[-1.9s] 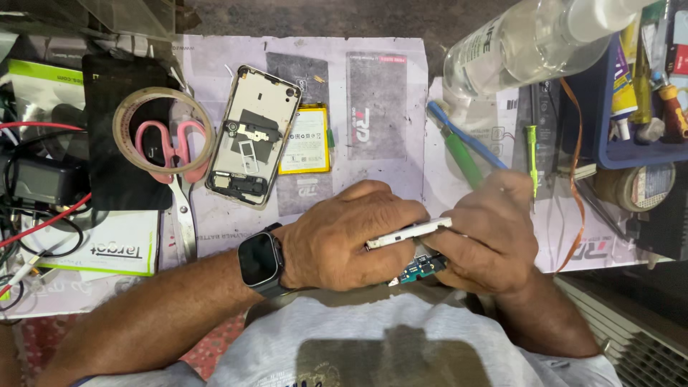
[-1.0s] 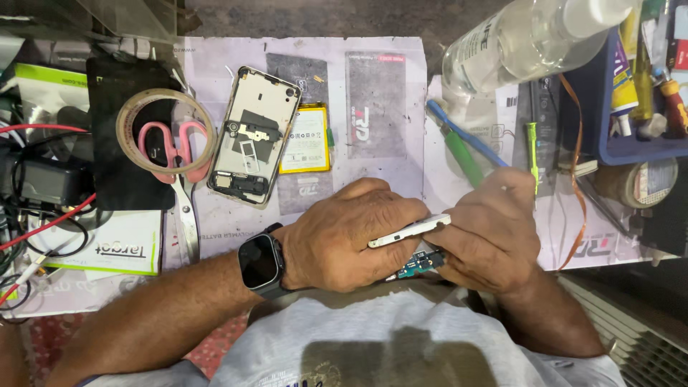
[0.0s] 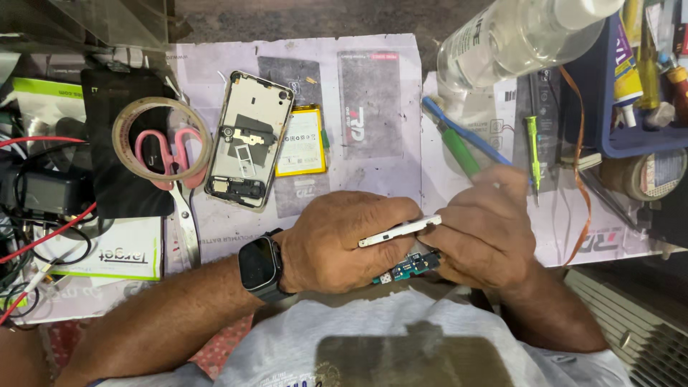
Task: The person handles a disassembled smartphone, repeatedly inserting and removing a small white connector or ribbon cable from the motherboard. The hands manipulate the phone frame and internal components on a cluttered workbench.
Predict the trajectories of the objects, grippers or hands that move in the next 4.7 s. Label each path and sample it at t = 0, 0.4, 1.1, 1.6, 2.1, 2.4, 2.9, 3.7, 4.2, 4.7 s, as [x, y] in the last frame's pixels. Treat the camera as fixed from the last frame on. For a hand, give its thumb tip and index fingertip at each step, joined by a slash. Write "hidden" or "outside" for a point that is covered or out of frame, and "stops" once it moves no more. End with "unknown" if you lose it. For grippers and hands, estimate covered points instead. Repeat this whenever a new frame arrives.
white smartphone frame with orange ribbon cables: [399, 240] [399, 245] [400, 250] [403, 253] [405, 252] [402, 248] [405, 250] [400, 231] [383, 218] [385, 211]
green phone motherboard with metal shields: [409, 266] [409, 270] [414, 272] [418, 276] [419, 278] [414, 273] [412, 274] [412, 257] [407, 222] [403, 224]
left hand: [408, 248]/[417, 224] [405, 250]/[417, 226] [401, 260]/[422, 228] [403, 262]/[404, 253] [407, 260]/[424, 230] [411, 255]/[418, 240] [415, 254]/[427, 229] [399, 247]/[415, 225] [364, 214]/[388, 192] [320, 321]/[313, 319]
right hand: [424, 246]/[428, 227] [416, 234]/[438, 232] [413, 250]/[426, 233] [416, 257]/[433, 234] [423, 259]/[434, 236] [428, 261]/[432, 232] [427, 240]/[439, 236] [440, 242]/[439, 231] [436, 222]/[437, 222] [432, 220]/[438, 234]

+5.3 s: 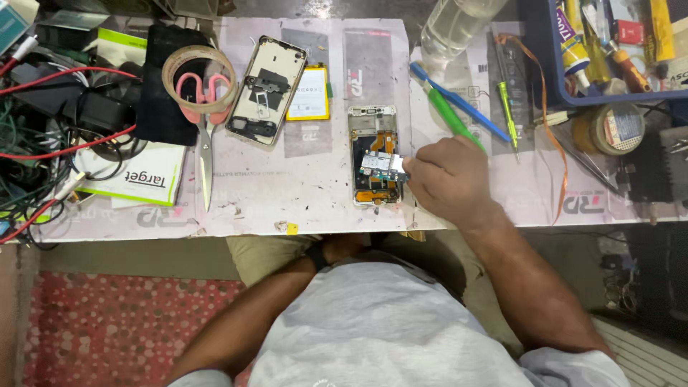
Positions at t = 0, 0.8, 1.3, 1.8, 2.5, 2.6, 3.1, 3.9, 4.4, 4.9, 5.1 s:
white smartphone frame with orange ribbon cables: [375, 155] [375, 155] [375, 155] [375, 155] [375, 155] [375, 155] [369, 161] [369, 167] [363, 173] stops
green phone motherboard with metal shields: [384, 167] [380, 169] [382, 172] [381, 176] [388, 174] [387, 177] [384, 177] [383, 177] [377, 183] [404, 165] [405, 148]
left hand: [376, 234]/[380, 226] [375, 238]/[381, 232] [372, 234]/[379, 229] [363, 238]/[370, 233] [298, 253]/[304, 239] [326, 209]/[319, 178] [343, 150]/[356, 129] [358, 166]/[372, 134] [356, 168]/[371, 146] [358, 163]/[371, 150] [358, 168]/[369, 156]
right hand: [408, 168]/[409, 167] [404, 170]/[406, 169] [407, 175]/[408, 174] [402, 174]/[409, 177] [409, 177]/[413, 167] [405, 179]/[409, 176] [408, 180]/[411, 174] [405, 180]/[407, 173] [404, 186]/[401, 174] [423, 174]/[424, 157] [423, 169]/[431, 139]

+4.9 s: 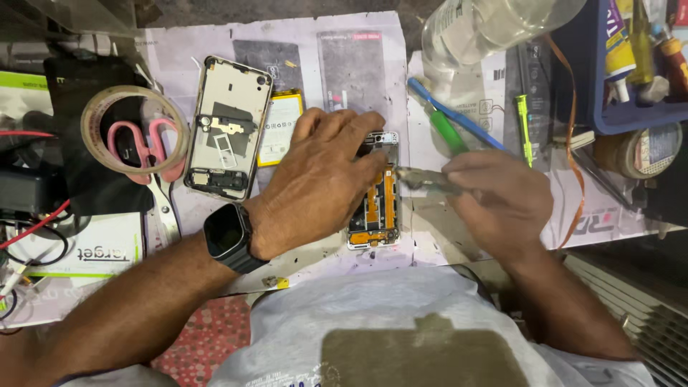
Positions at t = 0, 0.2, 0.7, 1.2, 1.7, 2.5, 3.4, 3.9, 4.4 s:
green phone motherboard with metal shields: [427, 181] [426, 149] [392, 156] [382, 159] [440, 202] [412, 210] stops
left hand: [364, 180]/[382, 160] [365, 185]/[379, 169] [370, 195]/[381, 182] [366, 193]/[374, 181] [366, 187]/[374, 151] [357, 219]/[371, 143] [370, 207]/[382, 172] [380, 219]/[382, 174] [383, 227]/[379, 173]
right hand: [451, 188]/[456, 173] [449, 176]/[463, 133] [413, 178]/[411, 147] [399, 176]/[393, 139] [468, 206]/[463, 176] [394, 186]/[388, 159] [403, 180]/[393, 169] stops

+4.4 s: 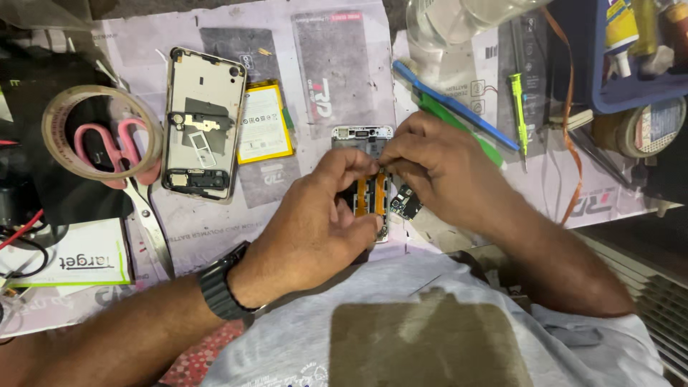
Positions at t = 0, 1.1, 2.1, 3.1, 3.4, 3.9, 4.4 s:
green phone motherboard with metal shields: [407, 201] [415, 205] [421, 227] [408, 224] [409, 224] [404, 221] [404, 213]
left hand: [374, 224]/[368, 166] [377, 220]/[379, 171] [383, 213]/[384, 167] [381, 201]/[388, 158] [382, 194]/[390, 163] [381, 191]/[393, 157] [379, 196]/[394, 166]
right hand: [395, 171]/[384, 157] [434, 203]/[409, 185] [432, 238]/[395, 184] [425, 205]/[416, 196] [429, 206]/[421, 197] [425, 198]/[418, 192] [424, 202]/[416, 187]

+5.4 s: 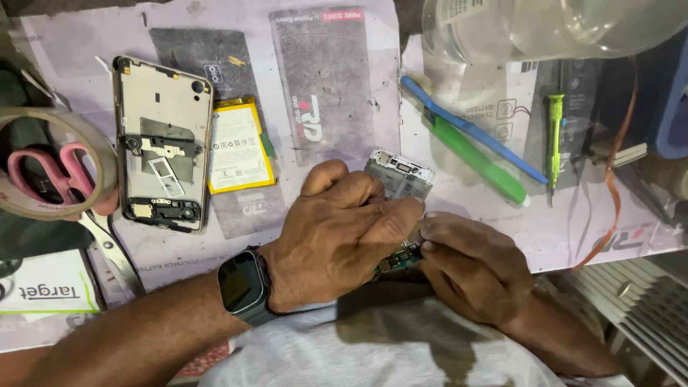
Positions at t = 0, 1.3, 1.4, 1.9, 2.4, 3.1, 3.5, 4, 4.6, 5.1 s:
white smartphone frame with orange ribbon cables: [387, 209] [371, 215] [370, 214] [371, 213] [370, 215] [370, 217] [369, 216] [369, 211] stops
green phone motherboard with metal shields: [401, 253] [392, 248] [392, 248] [389, 251] [458, 230] [429, 239] [395, 247] stops
left hand: [394, 238]/[416, 208] [363, 249]/[403, 206] [365, 256]/[403, 206] [370, 255]/[400, 203] [378, 229]/[399, 203] [382, 226]/[399, 200] [380, 245]/[405, 197] [386, 240]/[400, 201] [386, 248]/[401, 208] [389, 237]/[401, 205]
right hand: [416, 248]/[432, 244] [419, 240]/[426, 235] [417, 241]/[424, 234] [423, 246]/[430, 239] [476, 241]/[497, 221] [457, 244]/[458, 226] [428, 242]/[430, 236] [420, 240]/[426, 231] stops

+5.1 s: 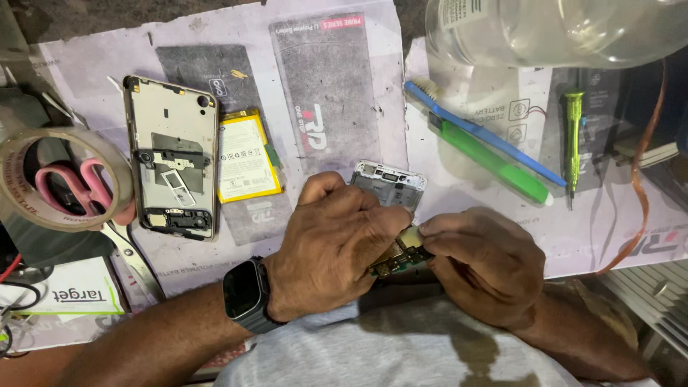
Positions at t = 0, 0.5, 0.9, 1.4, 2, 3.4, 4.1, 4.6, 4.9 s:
white smartphone frame with orange ribbon cables: [377, 218] [378, 217] [375, 217] [375, 215] [373, 211] [370, 246] [369, 242] [371, 259] [373, 270]
green phone motherboard with metal shields: [401, 254] [401, 255] [402, 257] [404, 253] [409, 251] [400, 266] [396, 279] [393, 317] [391, 323]
left hand: [396, 243]/[407, 214] [387, 247]/[409, 227] [386, 244]/[411, 225] [391, 232]/[415, 214] [382, 234]/[418, 219] [392, 265]/[403, 244] [387, 277]/[387, 255] [388, 296]/[382, 291] [376, 296]/[382, 302]
right hand: [425, 250]/[429, 240] [427, 248]/[434, 238] [428, 250]/[435, 240] [431, 246]/[434, 237] [413, 204]/[414, 165] [404, 210]/[406, 195] [398, 229]/[399, 200] [410, 271]/[407, 221] [413, 277]/[410, 233]

